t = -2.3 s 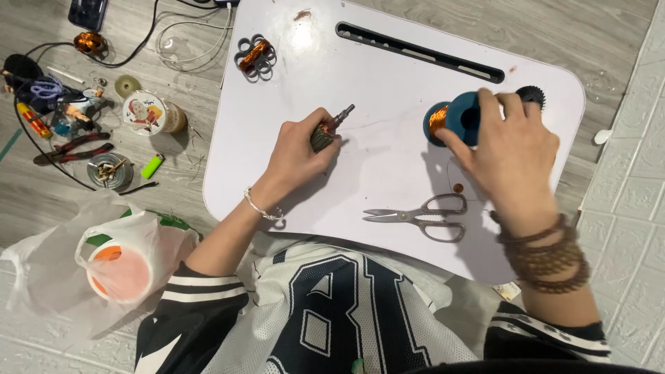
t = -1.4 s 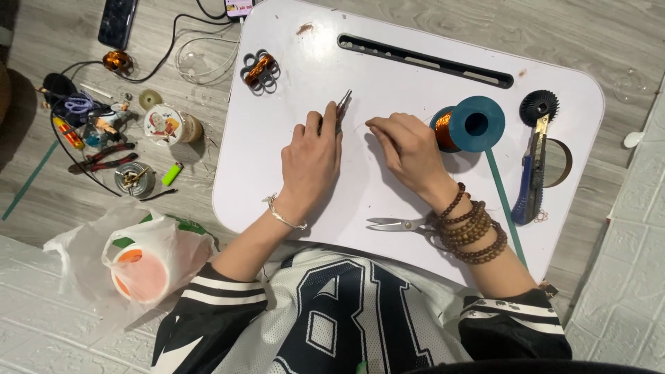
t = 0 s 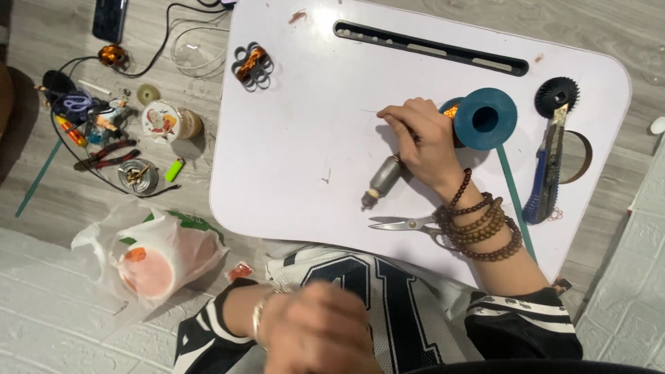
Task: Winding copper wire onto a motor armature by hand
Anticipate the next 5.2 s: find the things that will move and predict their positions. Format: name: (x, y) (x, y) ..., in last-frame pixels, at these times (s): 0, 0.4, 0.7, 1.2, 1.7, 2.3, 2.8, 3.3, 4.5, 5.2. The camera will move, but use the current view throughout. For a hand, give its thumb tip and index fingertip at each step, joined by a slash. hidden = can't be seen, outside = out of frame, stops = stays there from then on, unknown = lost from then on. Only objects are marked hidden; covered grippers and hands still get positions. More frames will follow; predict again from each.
motor armature: (387, 176) (387, 176) (387, 176) (387, 176) (387, 176) (387, 176) (387, 176) (387, 176) (338, 116) (355, 121)
left hand: (353, 351)/(356, 360) outside (367, 182)/(360, 164) (365, 130)/(358, 125) (335, 123)/(329, 118) (375, 127)/(379, 114) (377, 128)/(370, 117) (326, 110)/(324, 106) (329, 107)/(352, 87) (349, 125)/(371, 95)
right hand: (387, 118)/(379, 118) (386, 120)/(377, 119) (377, 124)/(370, 122) (375, 130)/(371, 128) (389, 133)/(383, 134) (399, 120)/(396, 124) (394, 119)/(390, 118) (394, 128)/(386, 129) (380, 128)/(370, 122) (383, 127)/(377, 122)

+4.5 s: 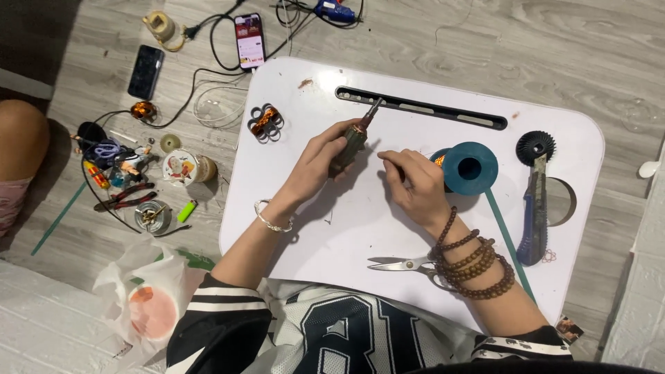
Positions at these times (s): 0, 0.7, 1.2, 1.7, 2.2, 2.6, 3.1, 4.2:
motor armature: (349, 145) (365, 146) (370, 147) (375, 143) (363, 131) (362, 136) (370, 146) (358, 145)
thin copper wire strand: (375, 154) (384, 152) (388, 152) (390, 153) (390, 160) hidden hidden (388, 159)
left hand: (342, 138)/(362, 122) (359, 154)/(379, 130) (371, 160)/(383, 128) (372, 156)/(386, 129) (357, 146)/(367, 113) (367, 159)/(349, 129) (357, 159)/(358, 147) (372, 165)/(371, 129)
right hand: (386, 158)/(378, 153) (389, 157)/(384, 153) (391, 152)/(389, 148) (393, 153)/(392, 150) (400, 164)/(402, 159) (413, 153)/(409, 149) (407, 146)/(402, 147) (394, 158)/(394, 156)

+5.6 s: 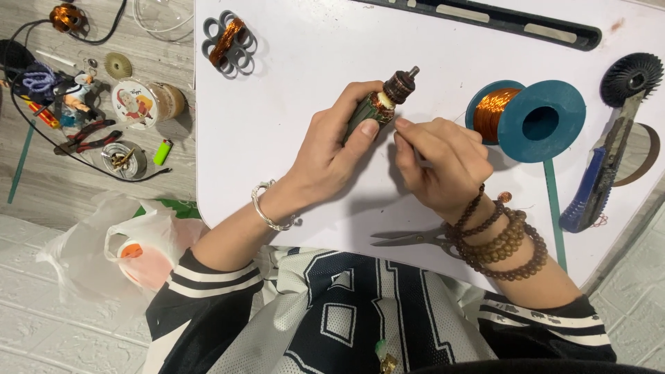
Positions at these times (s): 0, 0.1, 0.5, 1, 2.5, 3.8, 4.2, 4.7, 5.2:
motor armature: (369, 117) (368, 118) (368, 118) (341, 109) (330, 97) (343, 167) stops
thin copper wire strand: (395, 123) (392, 125) (387, 125) (393, 112) (379, 116) (385, 122) (386, 114) (386, 120) (383, 136)
left hand: (375, 120)/(391, 88) (374, 119)/(391, 88) (376, 122)/(392, 90) (375, 117)/(376, 87) (367, 113)/(351, 67) (382, 114)/(381, 116) (378, 113)/(383, 108) (382, 124)/(383, 120) (372, 127)/(375, 127)
right hand: (391, 127)/(394, 121) (389, 130)/(390, 125) (387, 133)/(385, 129) (405, 116)/(405, 110) (391, 116)/(387, 112) (388, 124)/(385, 117) (393, 114)/(387, 103) (392, 117)/(388, 116) (400, 116)/(396, 119)

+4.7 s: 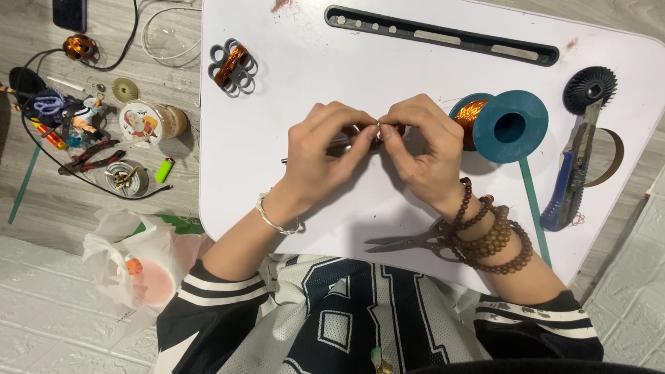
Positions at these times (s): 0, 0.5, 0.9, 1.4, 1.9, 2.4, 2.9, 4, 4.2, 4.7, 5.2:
thin copper wire strand: (378, 124) (376, 138) (382, 131) (384, 138) (378, 128) (374, 126) (372, 115) (363, 109) stops
left hand: (374, 127)/(375, 123) (365, 130)/(368, 130) (377, 129)/(377, 118) (377, 130)/(379, 129) (372, 130)/(370, 124) (371, 133)/(362, 115) (361, 122)/(360, 116) (337, 107)/(345, 107) (321, 102)/(342, 107) (339, 109)/(339, 105) (335, 102)/(338, 109)
right hand: (384, 121)/(380, 120) (392, 120)/(388, 122) (392, 123)/(388, 123) (397, 118)/(393, 124) (386, 122)/(381, 122) (384, 118)/(380, 116) (384, 116)/(380, 113) (385, 106)/(384, 105) stops

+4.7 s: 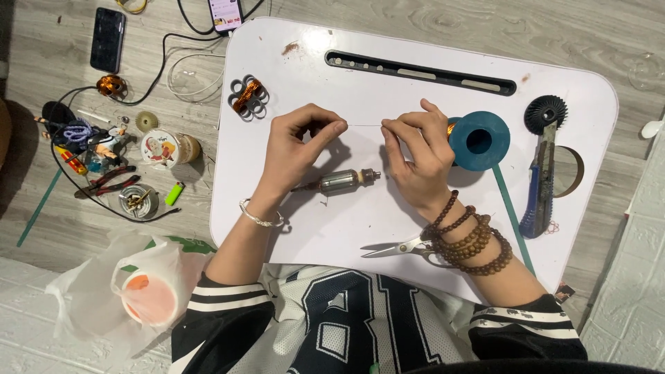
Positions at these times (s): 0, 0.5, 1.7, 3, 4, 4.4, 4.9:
motor armature: (339, 183) (339, 183) (339, 183) (339, 183) (327, 130) (312, 139) (322, 142)
thin copper wire strand: (365, 125) (364, 123) (348, 128) (357, 123) (359, 118) (356, 117) (354, 125)
right hand: (385, 123)/(382, 122) (385, 122)/(382, 121) (355, 125)/(359, 128) (374, 131)/(374, 110) (372, 119)/(370, 119) (368, 120)/(366, 119) (360, 125)/(356, 125)

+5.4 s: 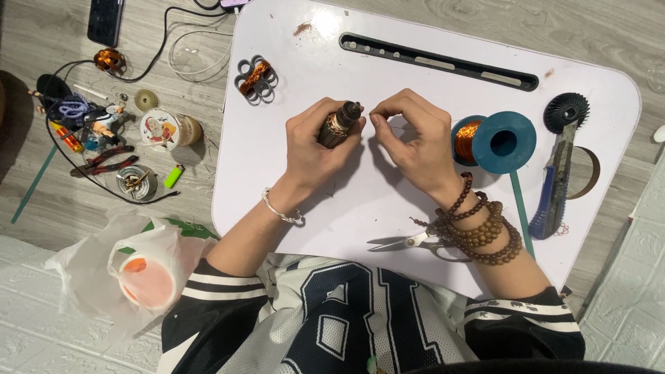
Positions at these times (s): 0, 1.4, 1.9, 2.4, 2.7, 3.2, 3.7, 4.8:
motor armature: (336, 128) (357, 111) (357, 112) (357, 110) (356, 109) (351, 113) (345, 112) (322, 121)
teal spool of copper wire: (494, 142) (494, 142) (494, 142) (494, 142) (494, 142) (494, 142) (494, 142) (475, 138)
thin copper wire strand: (367, 113) (372, 107) (371, 107) (371, 104) (370, 110) (367, 112) (368, 116) (389, 114)
left hand: (363, 122)/(358, 116) (360, 120)/(364, 71) (365, 118)/(361, 69) (362, 117)/(359, 68) (361, 114)/(364, 69) (360, 115)/(368, 77) (354, 112)/(365, 91) (308, 109)/(323, 90)
right hand: (373, 112)/(371, 116) (376, 114)/(375, 106) (375, 114)/(375, 106) (375, 114)/(373, 102) (374, 118)/(371, 110) (372, 120)/(370, 113) (374, 122)/(372, 114) (479, 155)/(481, 139)

